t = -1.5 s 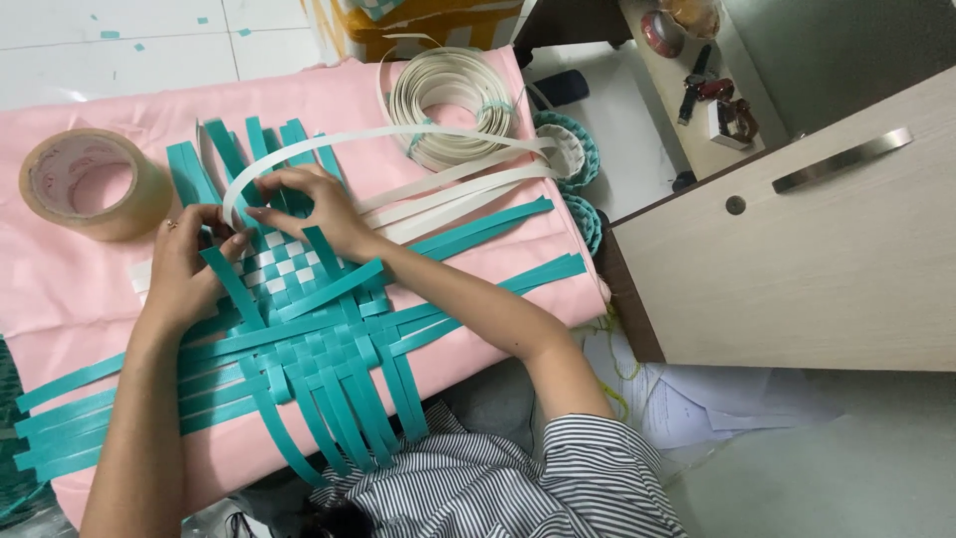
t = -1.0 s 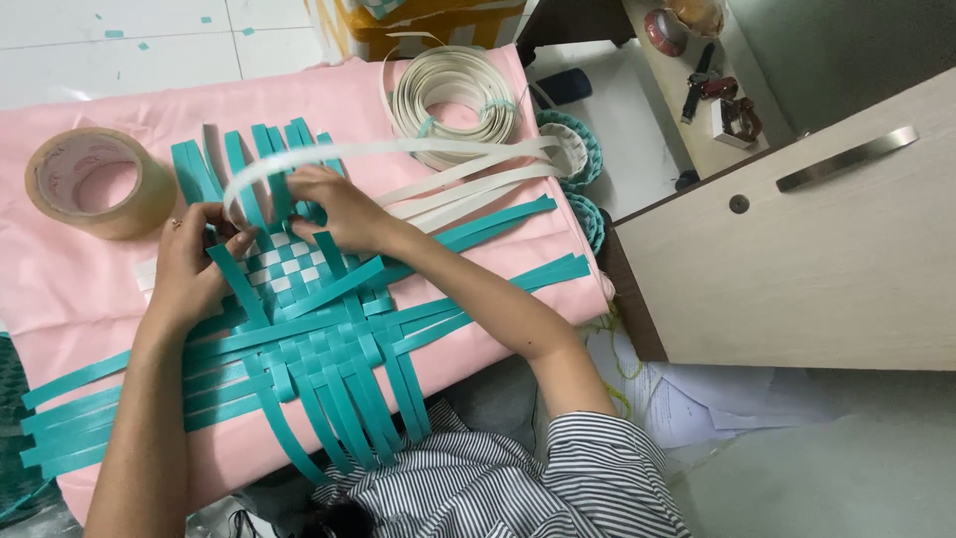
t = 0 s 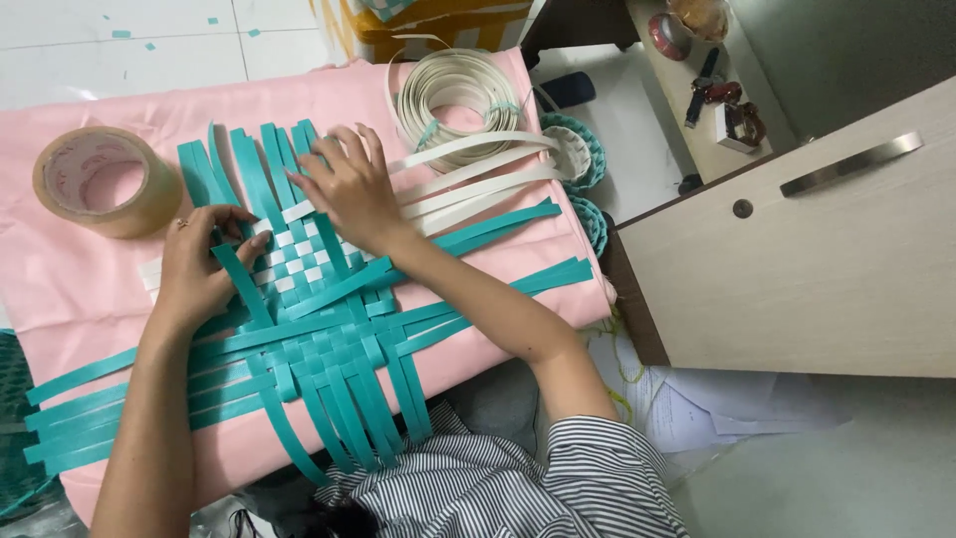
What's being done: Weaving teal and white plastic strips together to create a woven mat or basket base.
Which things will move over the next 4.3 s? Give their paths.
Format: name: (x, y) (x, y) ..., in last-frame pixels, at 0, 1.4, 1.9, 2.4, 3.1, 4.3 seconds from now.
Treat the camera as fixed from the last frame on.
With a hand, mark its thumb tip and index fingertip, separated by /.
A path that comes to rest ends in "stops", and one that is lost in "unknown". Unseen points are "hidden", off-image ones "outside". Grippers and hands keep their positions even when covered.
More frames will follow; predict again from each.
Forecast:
white plastic strip: (403, 163) (417, 174) (395, 129) (390, 125) (387, 105) (408, 160)
left hand: (266, 238)/(251, 222) (299, 222)/(296, 203) (287, 220)/(281, 204) (288, 216)/(280, 203) (286, 214)/(281, 203) (312, 237)/(302, 205)
right hand: (294, 178)/(301, 164) (307, 208)/(310, 208) (277, 227)/(285, 222) (284, 207)/(302, 180) (316, 234)/(298, 222) (324, 191)/(298, 200)

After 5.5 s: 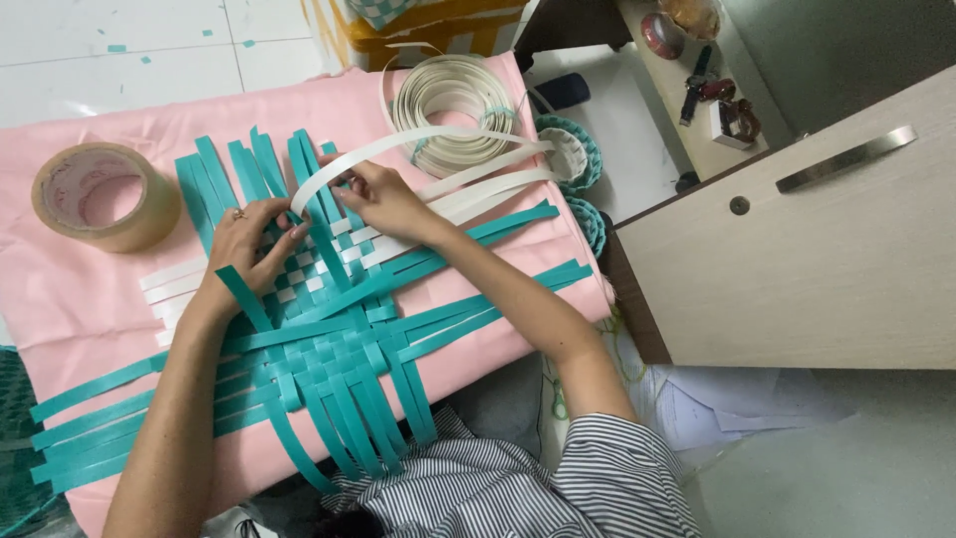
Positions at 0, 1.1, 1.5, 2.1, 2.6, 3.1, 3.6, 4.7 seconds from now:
white plastic strip: (381, 145) (429, 177) (438, 169) (397, 151) (398, 150) (395, 163) (432, 154) (431, 178)
left hand: (305, 228)/(298, 205) (309, 236)/(315, 203) (306, 234)/(317, 206) (310, 238)/(319, 210) (307, 238)/(318, 205) (306, 236)/(316, 200) (306, 237)/(313, 204) (308, 240)/(305, 204)
right hand: (336, 192)/(322, 162) (341, 214)/(341, 204) (348, 205)/(359, 201) (387, 191)/(378, 178) (351, 195)/(349, 192) (334, 222)/(345, 196) (360, 200)/(348, 186) (335, 209)/(328, 193)

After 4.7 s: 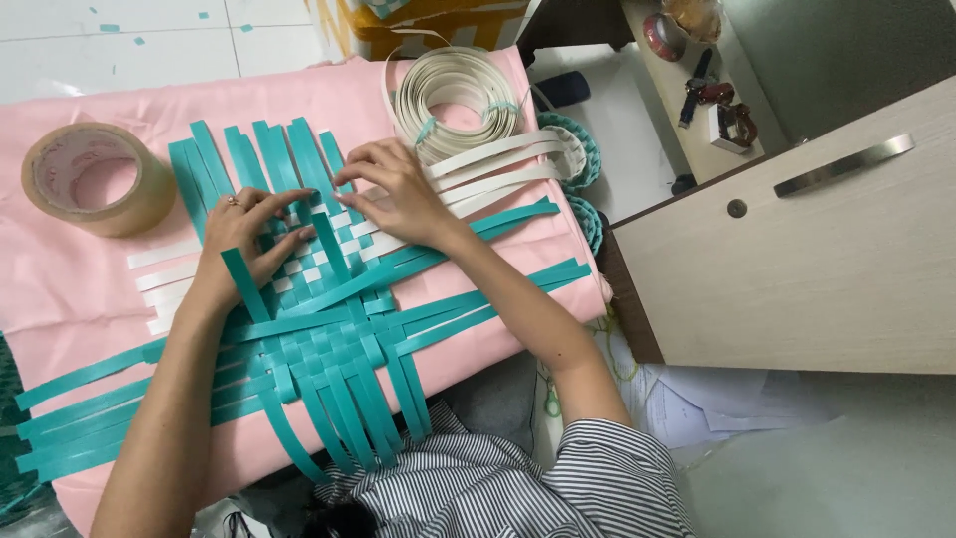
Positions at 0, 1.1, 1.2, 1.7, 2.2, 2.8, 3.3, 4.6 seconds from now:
white plastic strip: (436, 169) (432, 131) (428, 131) (378, 134) (359, 122) (393, 151) (384, 157) (393, 175)
left hand: (310, 229)/(307, 191) (345, 224)/(342, 182) (341, 222)/(341, 188) (339, 215)/(327, 193) (320, 230)/(323, 188) (341, 229)/(329, 165) (304, 197)/(307, 142) (320, 205)/(347, 164)
right hand: (339, 198)/(332, 181) (339, 156)/(329, 142) (335, 161)/(325, 149) (337, 195)/(334, 170) (364, 195)/(367, 180) (365, 166)/(365, 158) (357, 179)/(357, 174) (367, 192)/(353, 177)

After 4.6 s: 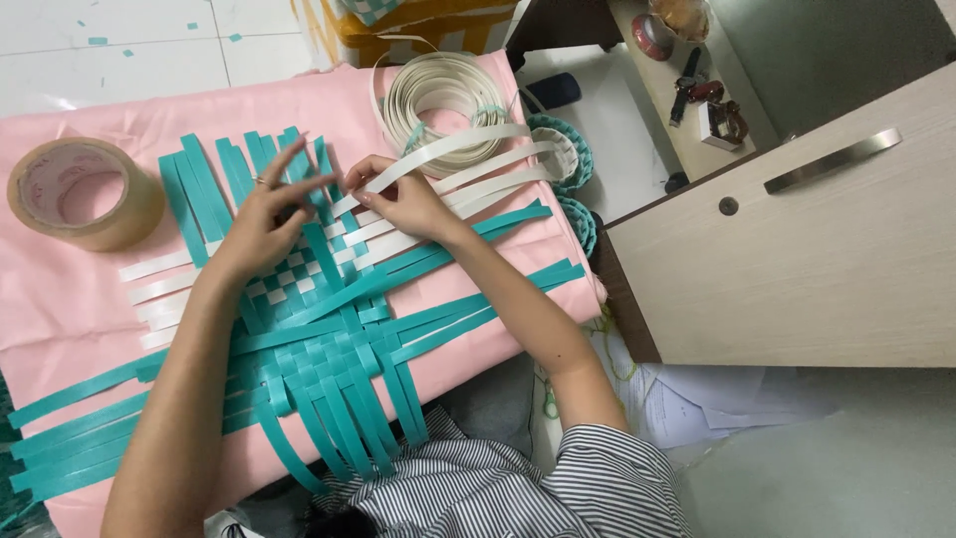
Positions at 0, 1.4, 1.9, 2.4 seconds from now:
white plastic strip: (381, 181) (409, 185) (406, 187) (387, 190)
left hand: (307, 212)/(332, 171) (203, 298)/(187, 250) (209, 294)/(189, 250) (210, 291)/(206, 231)
right hand: (354, 198)/(340, 184) (349, 241)/(334, 197) (345, 254)/(329, 202) (335, 258)/(305, 202)

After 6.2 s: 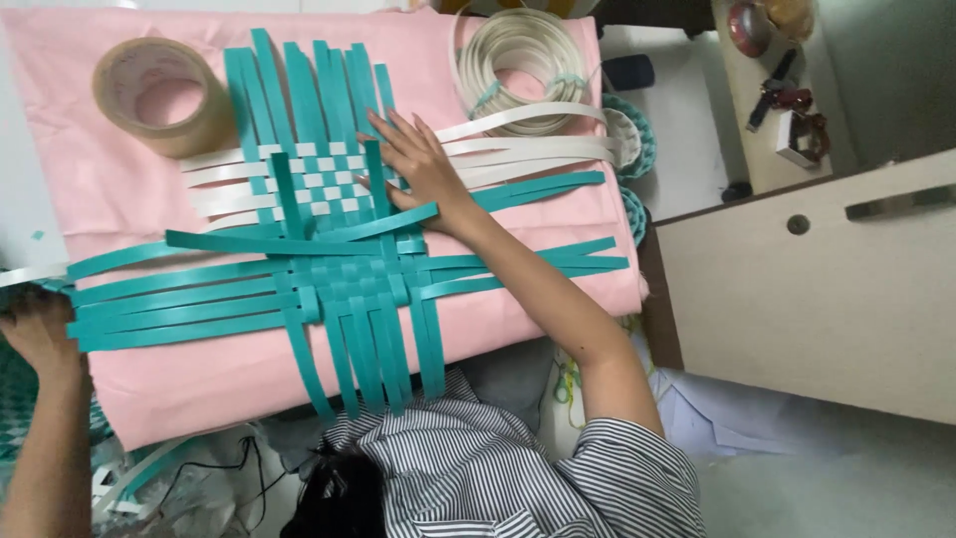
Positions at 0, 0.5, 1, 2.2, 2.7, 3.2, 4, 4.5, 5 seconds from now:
white plastic strip: (30, 275) (48, 271) (93, 260) (817, 58) (546, 7) (356, 82) (334, 109) (408, 139) (402, 141)
right hand: (391, 179)/(369, 149) (385, 182)/(363, 130) (380, 170)/(361, 110) outside (566, 36)/(563, 13) (396, 73)/(384, 57) (356, 125)/(346, 117) (309, 133)/(299, 114) (306, 128)/(296, 135)

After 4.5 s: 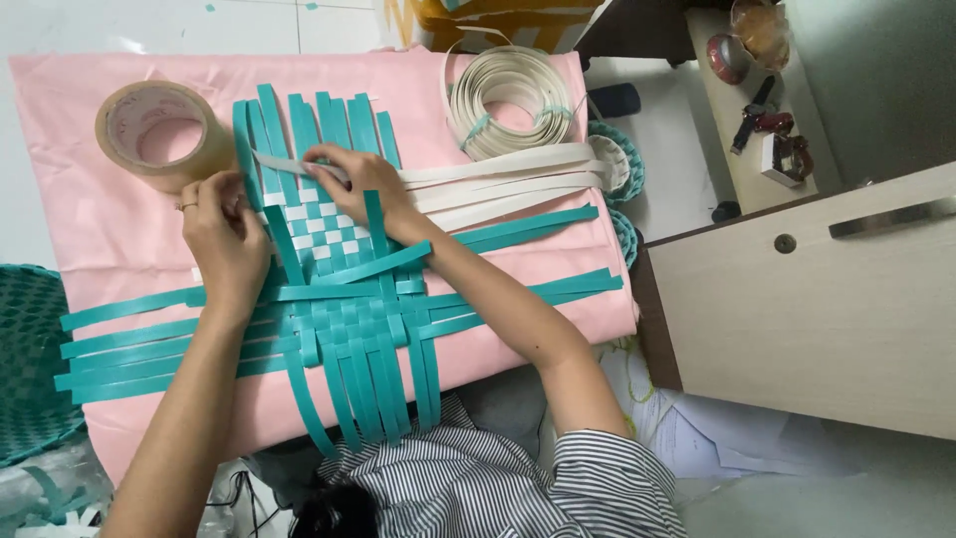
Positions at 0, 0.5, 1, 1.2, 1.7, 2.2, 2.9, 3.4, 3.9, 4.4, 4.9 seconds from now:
left hand: (236, 203)/(236, 177) (252, 201)/(252, 178) (260, 193)/(246, 173) (270, 188)/(253, 178) (272, 190)/(256, 182) (239, 193)/(227, 181) (241, 203)/(245, 167) (254, 204)/(234, 153) (263, 205)/(253, 157) (273, 199)/(258, 147) (324, 198)/(315, 161)
right hand: (311, 172)/(301, 154) (309, 168)/(299, 175) (280, 137)/(275, 157) (279, 144)/(267, 165) (304, 151)/(292, 141) (289, 180)/(287, 178) (279, 181)/(280, 175) (299, 166)/(289, 154) (298, 172)/(300, 160) (310, 174)/(308, 163) (311, 146)/(296, 138)

